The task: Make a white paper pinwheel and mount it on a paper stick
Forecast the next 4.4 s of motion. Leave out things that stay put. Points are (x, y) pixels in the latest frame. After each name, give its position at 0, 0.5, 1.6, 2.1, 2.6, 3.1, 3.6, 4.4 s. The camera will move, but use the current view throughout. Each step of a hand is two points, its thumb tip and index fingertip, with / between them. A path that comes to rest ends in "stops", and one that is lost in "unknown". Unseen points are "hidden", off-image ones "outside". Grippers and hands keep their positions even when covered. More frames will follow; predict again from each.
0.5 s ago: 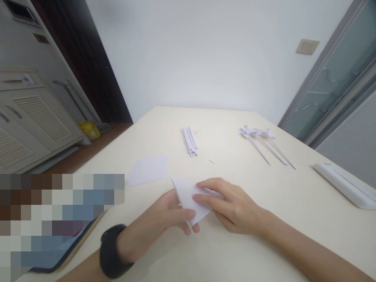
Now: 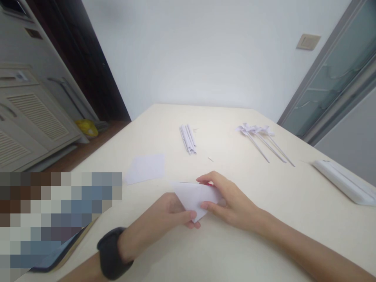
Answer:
white creased paper square: (196, 197) (198, 200) (204, 192) (198, 179) (195, 177) stops
left hand: (199, 212)/(204, 212) (199, 218)/(203, 221) (192, 199)/(194, 199) (181, 185)/(179, 181) (178, 179)/(176, 175) (178, 178)/(177, 173) (179, 182)/(179, 175) (180, 182)/(180, 176)
right hand: (206, 204)/(200, 186) (204, 203)/(204, 198) (209, 193)/(217, 199) (212, 187)/(219, 200) (211, 192)/(213, 202) (214, 197)/(211, 198) (213, 193)/(219, 207) (215, 195)/(208, 196)

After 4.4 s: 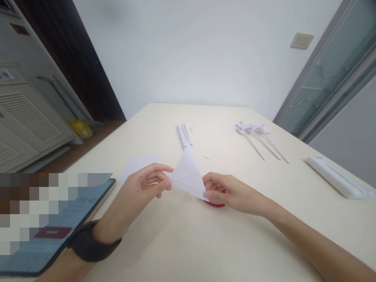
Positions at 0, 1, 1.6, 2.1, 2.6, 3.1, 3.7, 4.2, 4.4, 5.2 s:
white creased paper square: (188, 175) (204, 206) (200, 191) (200, 190) (194, 234) (188, 220) (189, 189) (191, 188) (190, 187) (189, 197)
left hand: (174, 181)/(175, 176) (186, 197)/(193, 197) (184, 191)/(188, 188) (182, 182)/(188, 194) (192, 204)/(199, 180) (180, 199)/(188, 197) (179, 185)/(180, 186) (177, 186)/(186, 173) (176, 184)/(185, 170) (184, 199)/(194, 189)
right hand: (209, 194)/(203, 194) (212, 172)/(207, 181) (207, 178)/(210, 190) (209, 175)/(213, 192) (200, 197)/(204, 210) (200, 200)/(195, 204) (206, 183)/(210, 193) (209, 179)/(211, 190) (210, 179)/(209, 189) (206, 189)/(204, 200)

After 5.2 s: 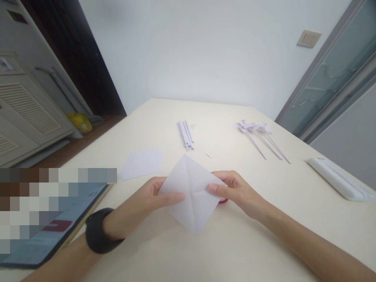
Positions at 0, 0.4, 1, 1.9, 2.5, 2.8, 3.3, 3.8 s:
white creased paper square: (192, 193) (192, 189) (200, 179) (177, 151) (167, 145) (146, 135) (142, 135) (152, 141)
red-handled scissors: (223, 200) (223, 200) (223, 200) (206, 186) (205, 190) (204, 190) (207, 189) (202, 198)
left hand: (186, 196)/(196, 186) (186, 194)/(193, 184) (188, 195)/(181, 216) (175, 172)/(173, 178) (169, 168)/(171, 182) (151, 164)/(156, 183) (151, 166)/(156, 190) (158, 172)/(161, 196)
right hand: (209, 187)/(207, 197) (212, 180)/(212, 191) (211, 177)/(205, 173) (212, 195)/(209, 186) (216, 199)/(215, 195) (207, 217)/(202, 198) (210, 188)/(200, 207) (212, 204)/(192, 216)

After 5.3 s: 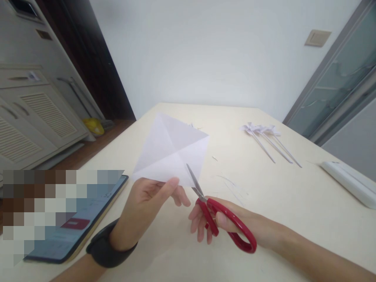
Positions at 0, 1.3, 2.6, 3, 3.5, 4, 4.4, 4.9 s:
right hand: (215, 215)/(196, 222) (217, 211)/(197, 225) (210, 210)/(199, 230) (211, 209)/(203, 231) (211, 208)/(210, 236) (210, 210)/(207, 236) (207, 210)/(207, 233) (207, 213)/(209, 232)

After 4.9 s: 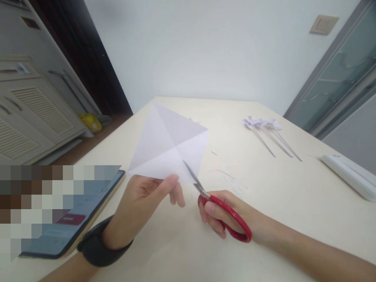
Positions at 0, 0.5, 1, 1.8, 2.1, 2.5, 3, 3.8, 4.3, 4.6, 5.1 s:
white creased paper square: (173, 146) (172, 146) (169, 149) (148, 145) (121, 136) (151, 146) (185, 164) (201, 187) (209, 202) (172, 152) (153, 142)
red-handled scissors: (211, 201) (211, 201) (210, 201) (207, 211) (208, 214) (216, 182) (211, 176) (226, 150) (215, 162) (237, 154) (213, 200)
left hand: (177, 178)/(178, 203) (176, 178)/(179, 204) (175, 177)/(178, 199) (158, 168)/(159, 182) (140, 158)/(136, 161) (160, 166)/(160, 183) (182, 184)/(188, 182) (196, 206)/(203, 189) (201, 219)/(210, 201) (173, 170)/(174, 169) (160, 166)/(164, 177)
right hand: (205, 208)/(207, 227) (206, 205)/(207, 228) (201, 209)/(208, 225) (199, 228)/(209, 232) (197, 233)/(208, 226) (211, 188)/(215, 200) (216, 184)/(203, 160) (233, 165)/(222, 149) (213, 180)/(203, 178) (231, 158)/(226, 166) (211, 215)/(208, 226)

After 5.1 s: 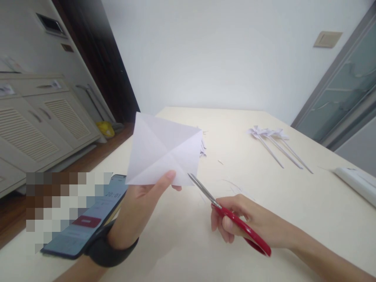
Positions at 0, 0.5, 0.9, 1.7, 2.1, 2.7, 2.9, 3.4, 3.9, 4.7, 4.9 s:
white creased paper square: (166, 152) (176, 160) (160, 149) (176, 160) (185, 170) (186, 172) stops
red-handled scissors: (222, 210) (220, 211) (228, 198) (222, 209) (220, 211) stops
left hand: (172, 174)/(175, 184) (181, 180)/(181, 196) (170, 170)/(171, 183) (181, 181)/(180, 199) (190, 191)/(187, 212) (191, 191)/(188, 213) (192, 193)/(188, 215) (193, 194)/(188, 215) (193, 193)/(189, 216) (188, 187)/(184, 209) (186, 185)/(185, 206)
right hand: (220, 225)/(216, 237) (219, 220)/(216, 241) (228, 208)/(226, 225) (222, 220)/(218, 238) (221, 211)/(211, 242) (215, 218)/(215, 243) (218, 228)/(219, 247) (218, 226)/(219, 244) (221, 230)/(226, 248) (217, 227)/(228, 246) (213, 224)/(222, 245)

